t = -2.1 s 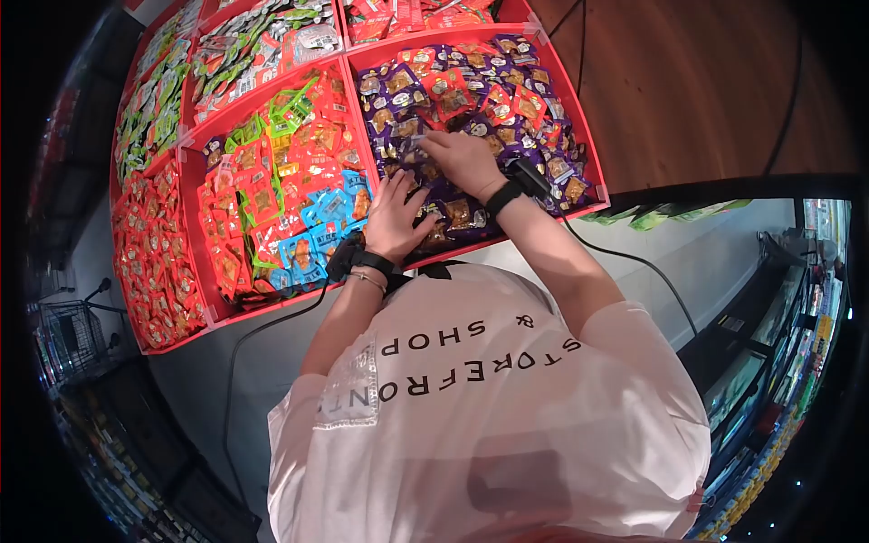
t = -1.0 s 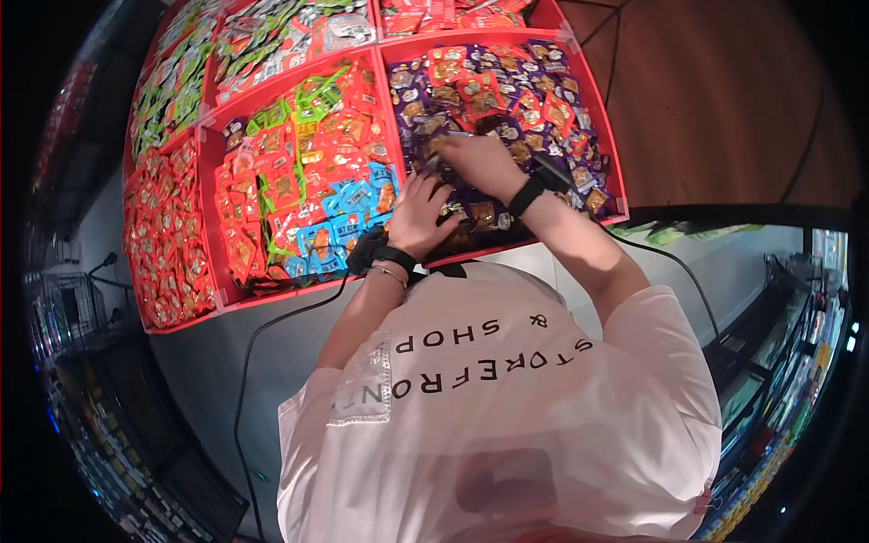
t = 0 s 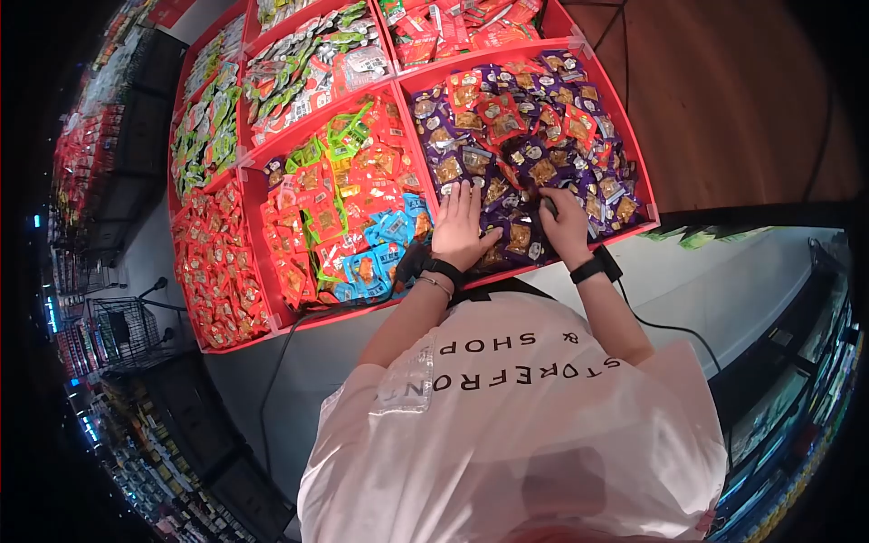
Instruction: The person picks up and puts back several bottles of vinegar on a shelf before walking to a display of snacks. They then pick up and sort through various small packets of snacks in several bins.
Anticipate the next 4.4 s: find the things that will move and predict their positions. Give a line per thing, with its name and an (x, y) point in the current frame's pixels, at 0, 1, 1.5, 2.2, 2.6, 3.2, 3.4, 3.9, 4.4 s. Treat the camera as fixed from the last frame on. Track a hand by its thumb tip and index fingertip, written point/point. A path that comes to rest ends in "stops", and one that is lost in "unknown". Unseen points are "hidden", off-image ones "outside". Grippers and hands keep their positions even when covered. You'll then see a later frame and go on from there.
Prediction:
small dark handheld device: (549, 208) (558, 222) stops
red snack packet: hidden (424, 18) outside (440, 8) (447, 19) stops
left hand: (499, 230)/(475, 186) (440, 45)/(402, 20) (463, 9)/(441, 7) (418, 20)/(417, 14) (404, 16)/(406, 5) (431, 12)/outside (462, 4)/outside (435, 7)/(438, 6) (415, 27)/(425, 12)
right hand: (544, 206)/(543, 191) (553, 219)/(559, 218) stops

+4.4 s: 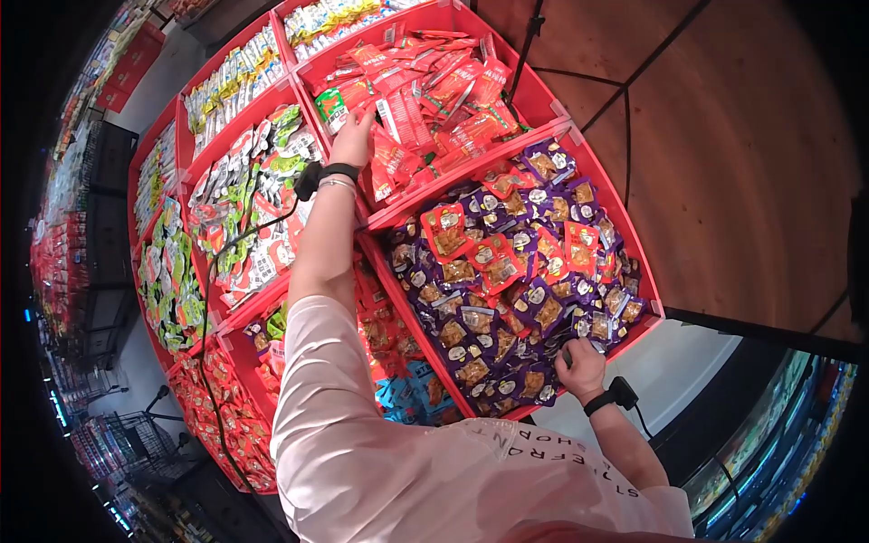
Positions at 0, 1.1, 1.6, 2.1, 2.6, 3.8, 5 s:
small dark handheld device: (566, 357) (566, 358) (567, 355) (570, 356) (434, 315) (450, 297) (482, 381)
red snack packet: (402, 118) (416, 87) hidden hidden hidden hidden hidden
left hand: (366, 138)/(374, 115) (436, 104)/(427, 103) (387, 148)/(372, 144) (435, 274)/(415, 245) (453, 330)/(443, 313) (450, 317)/(434, 304) (454, 406)/(437, 352)
right hand: (560, 353)/(567, 352) (560, 353)/(567, 355) (558, 354)/(567, 353) (561, 354)/(570, 350) (417, 330)/(417, 299) (414, 128)/(428, 110) (474, 374)/(478, 365)

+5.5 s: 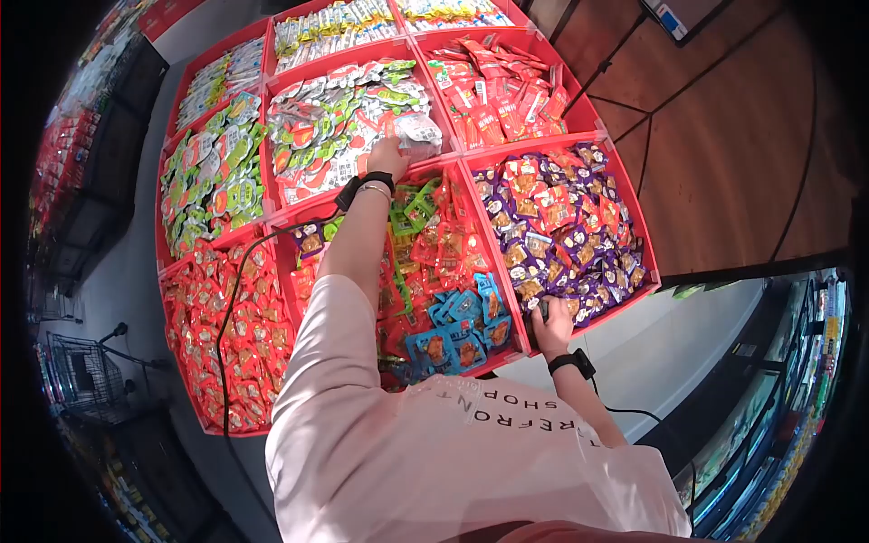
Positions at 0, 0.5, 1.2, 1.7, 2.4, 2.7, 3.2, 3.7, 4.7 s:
left hand: (408, 156)/(397, 145) (385, 144)/(383, 140) (399, 163)/(385, 156) (429, 145)/(431, 130) (402, 101)/(389, 97) (402, 132)/(393, 121) (319, 149)/(309, 145) (323, 159)/(323, 153) (335, 134)/(307, 119)

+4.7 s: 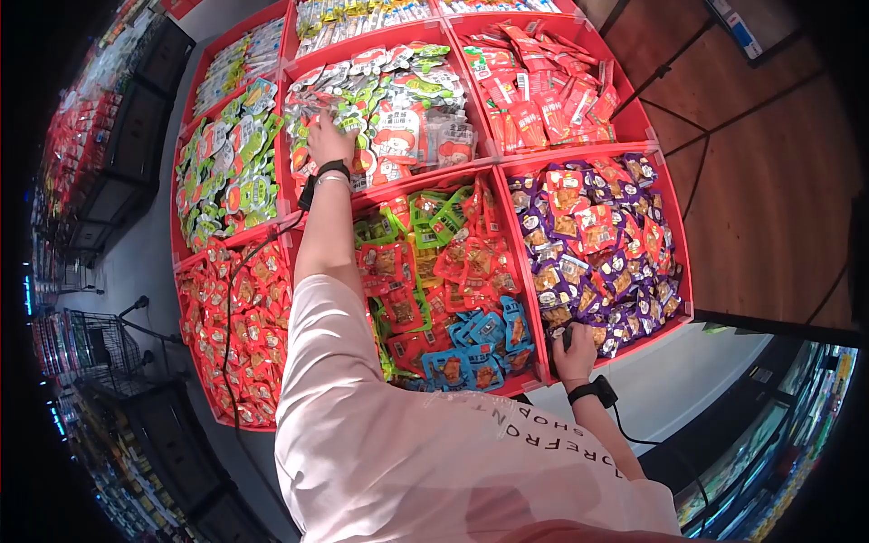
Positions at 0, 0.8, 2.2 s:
left hand: (356, 129)/(325, 111) (389, 182)/(375, 164) (394, 143)/(394, 132)

